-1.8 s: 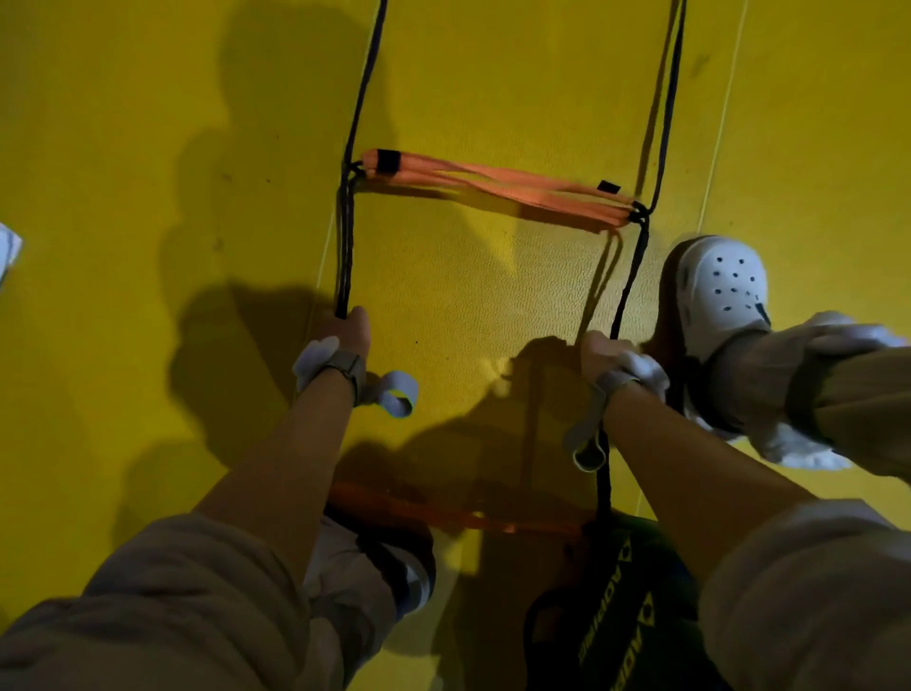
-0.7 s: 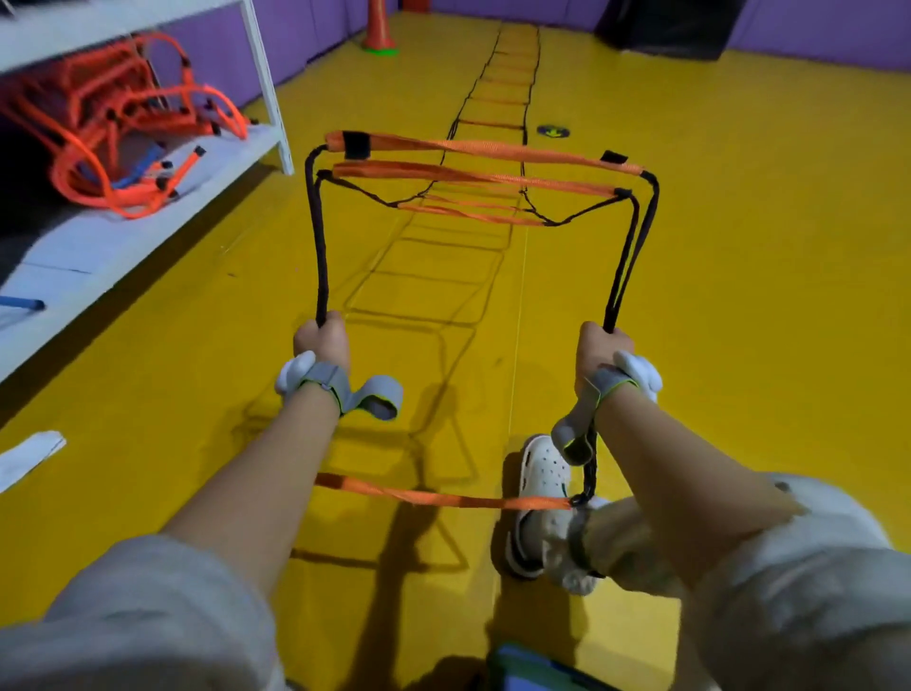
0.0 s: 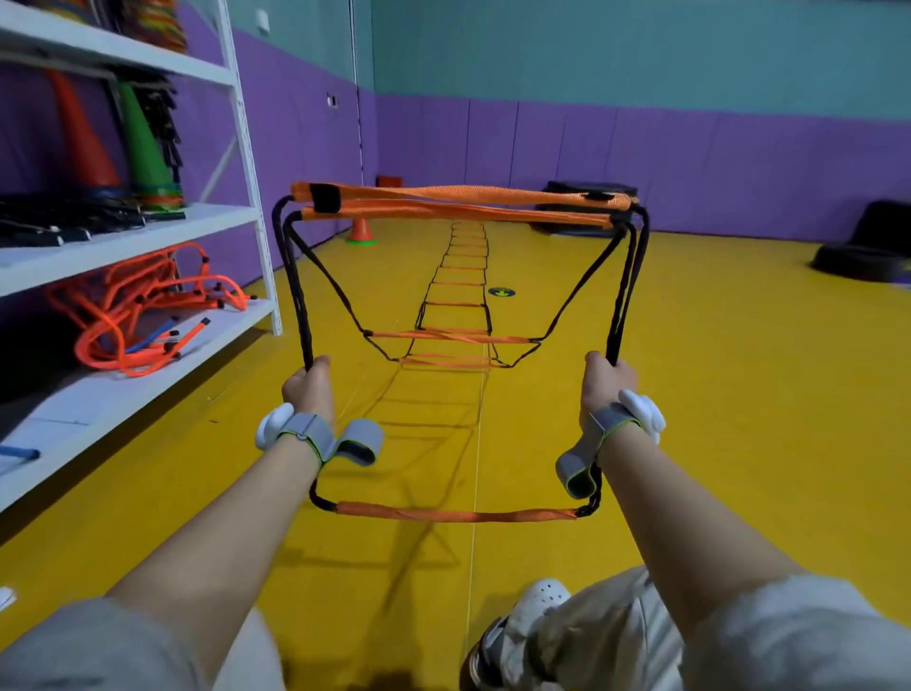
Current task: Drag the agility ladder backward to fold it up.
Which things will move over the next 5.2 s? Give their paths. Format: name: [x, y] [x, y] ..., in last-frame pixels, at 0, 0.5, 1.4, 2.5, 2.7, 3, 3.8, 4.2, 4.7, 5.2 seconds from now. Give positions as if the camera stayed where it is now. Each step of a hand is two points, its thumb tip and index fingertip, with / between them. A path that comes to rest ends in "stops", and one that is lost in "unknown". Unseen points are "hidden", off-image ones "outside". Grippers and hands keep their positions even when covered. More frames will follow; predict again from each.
orange and black agility ladder: [463, 204] [490, 148] [519, 119] [500, 275] [502, 286] [487, 332] [460, 451] [453, 488] [454, 484] [463, 423]
left hand: [324, 361]/[318, 384] [336, 324]/[324, 348] [327, 285]/[327, 290] [362, 368]/[371, 385] [367, 376]/[374, 403] [371, 420]/[374, 442] [380, 533]/[369, 540] [374, 566]/[356, 568] [372, 540]/[362, 551] [378, 490]/[372, 507]
right hand: [591, 364]/[597, 375] [640, 325]/[629, 330] [666, 283]/[675, 311] [624, 374]/[617, 394] [616, 390]/[607, 413] [594, 430]/[584, 456] [539, 531]/[543, 546] [529, 559]/[536, 565] unknown

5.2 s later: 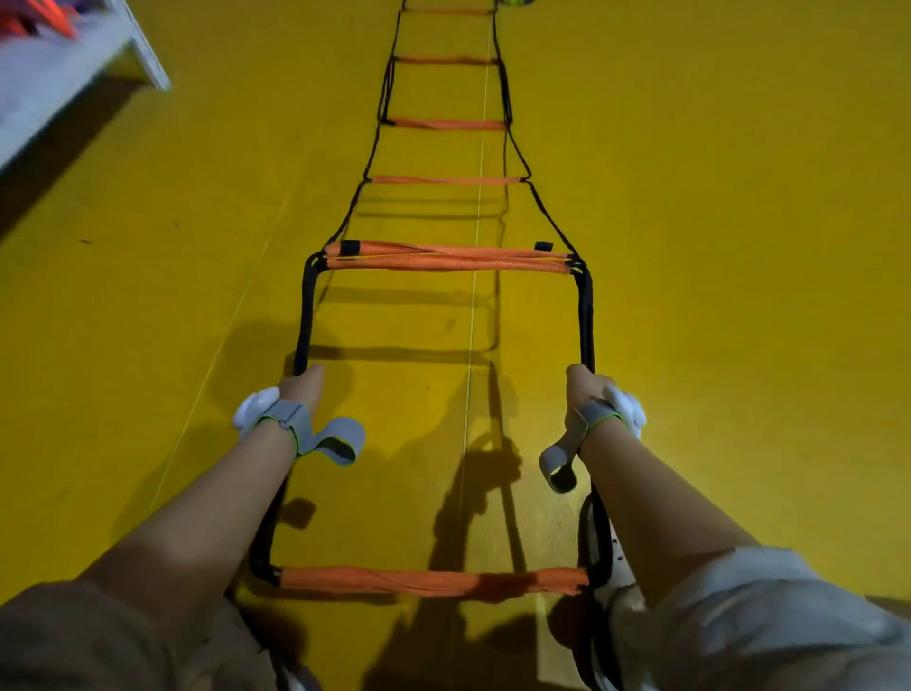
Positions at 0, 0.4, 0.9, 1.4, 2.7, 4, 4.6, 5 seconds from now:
orange and black agility ladder: [450, 258] [471, 106] outside outside outside [453, 330] [455, 364] [452, 356]
left hand: [318, 370]/[312, 395] [273, 297]/[277, 315] [228, 232]/[222, 249] [140, 150]/[114, 204] [199, 227]/[233, 314] [345, 438]/[329, 461] [350, 457]/[330, 466] [354, 450]/[348, 463]
right hand: [580, 371]/[576, 395] [643, 300]/[647, 325] [758, 251]/[769, 292] [901, 189]/[894, 235] [723, 296]/[740, 323] [571, 436]/[574, 447] [564, 455]/[568, 458] [559, 431]/[556, 455]

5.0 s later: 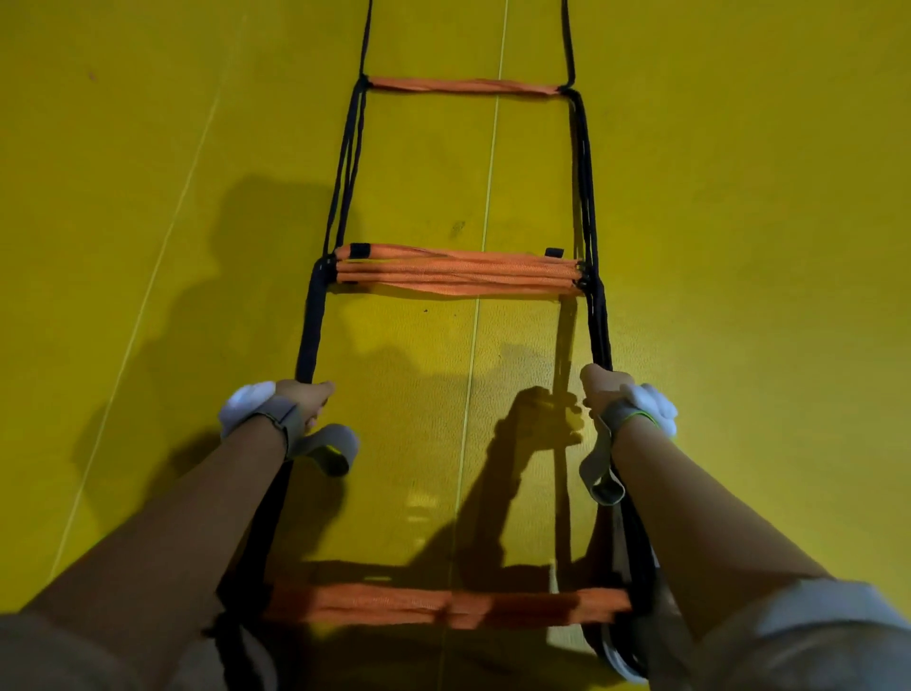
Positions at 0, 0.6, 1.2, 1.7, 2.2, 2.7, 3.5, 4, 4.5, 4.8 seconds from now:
orange and black agility ladder: [458, 272] [462, 49] hidden hidden hidden hidden hidden outside [475, 203] [456, 280]
left hand: [332, 387]/[323, 406] [245, 294]/[244, 315] [47, 107]/[95, 152] outside unknown
right hand: [593, 376]/[585, 403] [681, 266]/[669, 304] outside unknown

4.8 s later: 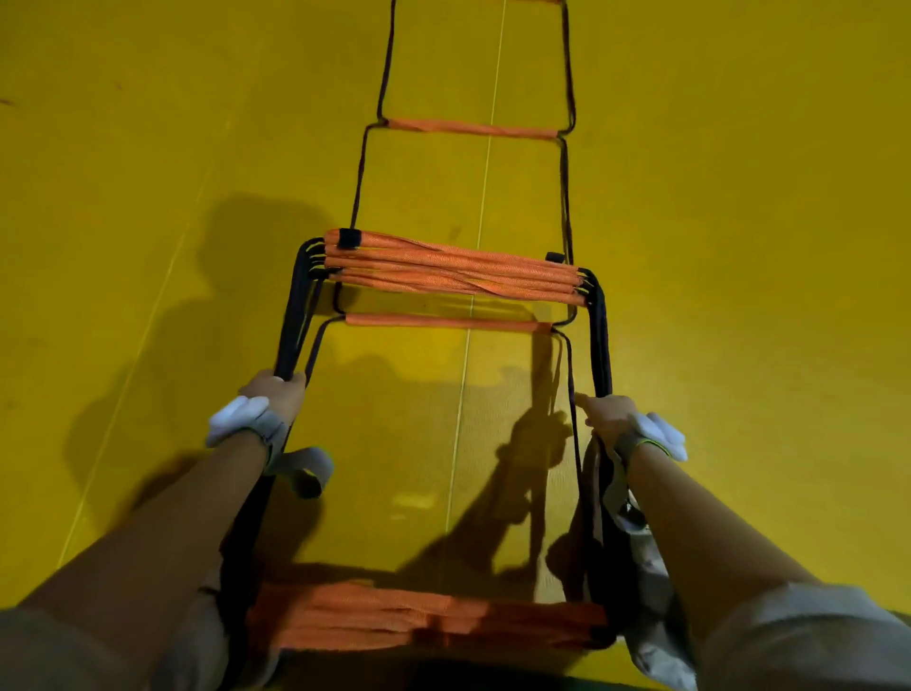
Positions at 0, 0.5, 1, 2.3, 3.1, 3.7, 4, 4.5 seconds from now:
orange and black agility ladder: [454, 271] [443, 302] [446, 236] hidden outside outside hidden hidden
left hand: [298, 373]/[285, 391] [308, 394]/[305, 427] [308, 371]/[298, 386] [55, 149]/[11, 202] outside outside/[91, 57] outside/[115, 121] [26, 124]/[95, 190]
right hand: [571, 395]/[582, 419] [559, 418]/[566, 426] [565, 375]/[574, 396] outside outside outside outside outside

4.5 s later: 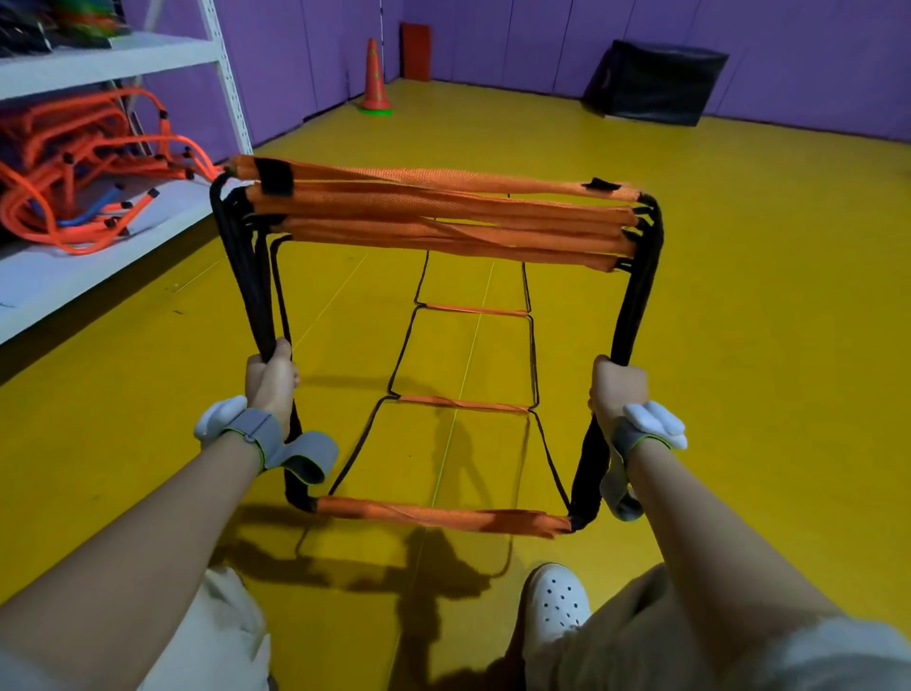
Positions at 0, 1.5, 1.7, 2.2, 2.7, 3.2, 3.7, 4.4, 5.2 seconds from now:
orange and black agility ladder: [444, 214] [432, 475] [437, 417] [455, 238] [433, 208] [473, 243] [477, 233] [452, 303] [429, 409]
left hand: [282, 339]/[294, 358] [322, 538]/[315, 550] [322, 488]/[310, 505] [313, 350]/[305, 375] [281, 316]/[278, 332] [298, 302]/[311, 310] [315, 326]/[330, 340] [319, 403]/[320, 417] [334, 497]/[329, 515]
right hand: [600, 367]/[601, 382] [528, 554]/[536, 582] [532, 514]/[547, 543] [578, 369]/[589, 379] [591, 333]/[591, 340] [632, 338]/[624, 339] [622, 359]/[625, 361] [579, 421]/[577, 431] [527, 484]/[532, 487]

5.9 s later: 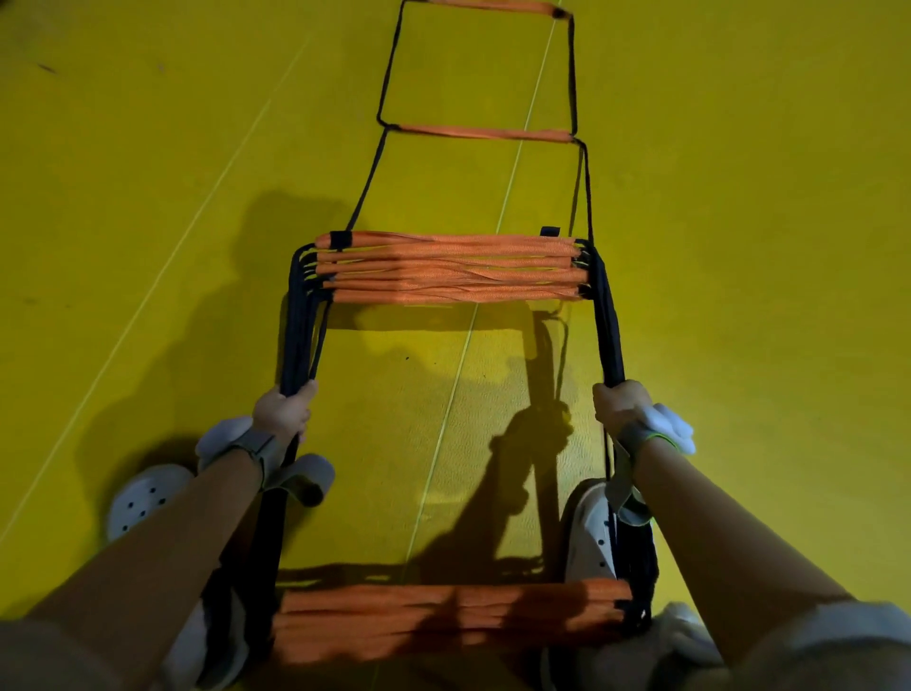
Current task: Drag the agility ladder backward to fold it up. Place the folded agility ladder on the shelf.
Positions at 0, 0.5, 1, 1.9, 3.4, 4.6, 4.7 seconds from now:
orange and black agility ladder: [450, 269] [477, 128] outside outside [435, 312] outside outside
left hand: [315, 384]/[312, 405] [265, 323]/[252, 369] [49, 188]/[63, 219] [166, 291]/[179, 326] [321, 484]/[315, 485] [171, 376]/[139, 452] [109, 358]/[68, 450]
right hand: [605, 390]/[602, 407] [660, 349]/[670, 346] [893, 213]/[877, 217] [786, 277]/[782, 287] [584, 466]/[593, 480] [721, 382]/[741, 431] [773, 362]/[795, 419]

